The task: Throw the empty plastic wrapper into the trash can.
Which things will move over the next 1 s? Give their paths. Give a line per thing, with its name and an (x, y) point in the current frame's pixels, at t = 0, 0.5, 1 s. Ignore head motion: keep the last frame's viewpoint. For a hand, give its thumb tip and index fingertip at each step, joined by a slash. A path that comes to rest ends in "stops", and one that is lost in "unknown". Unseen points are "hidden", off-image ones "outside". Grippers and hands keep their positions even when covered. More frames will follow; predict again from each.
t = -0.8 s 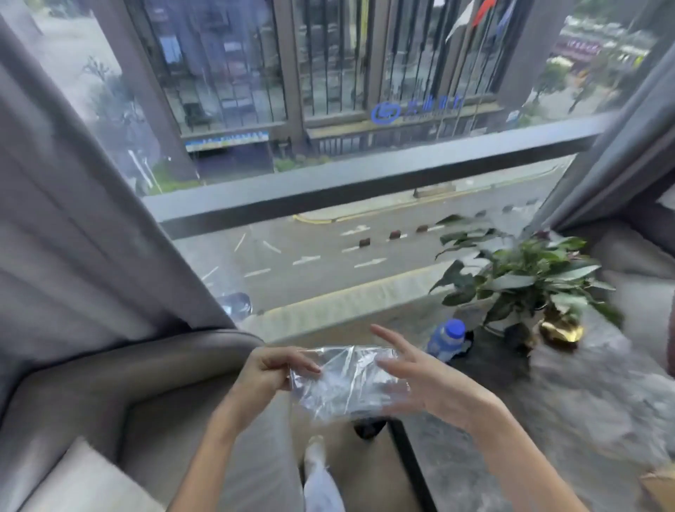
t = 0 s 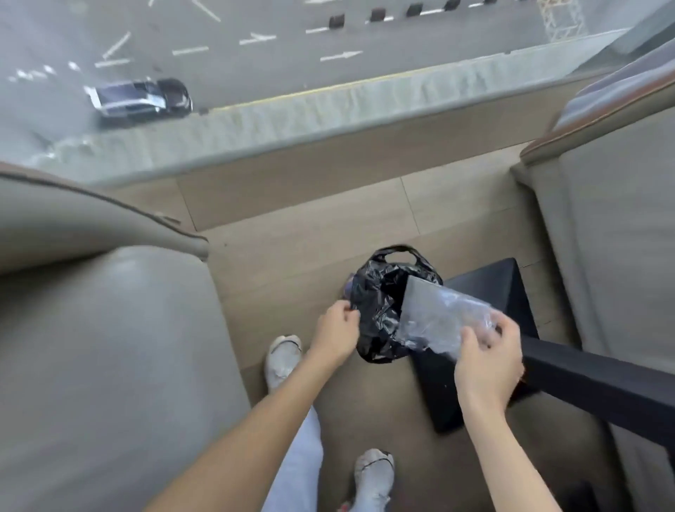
clear plastic wrapper: (443, 318) (413, 309) (403, 301)
left hand: (353, 312)/(350, 305) (381, 308)/(368, 284) (380, 309)/(368, 282)
right hand: (468, 332)/(483, 313) (423, 310)/(428, 294) (393, 314)/(425, 290)

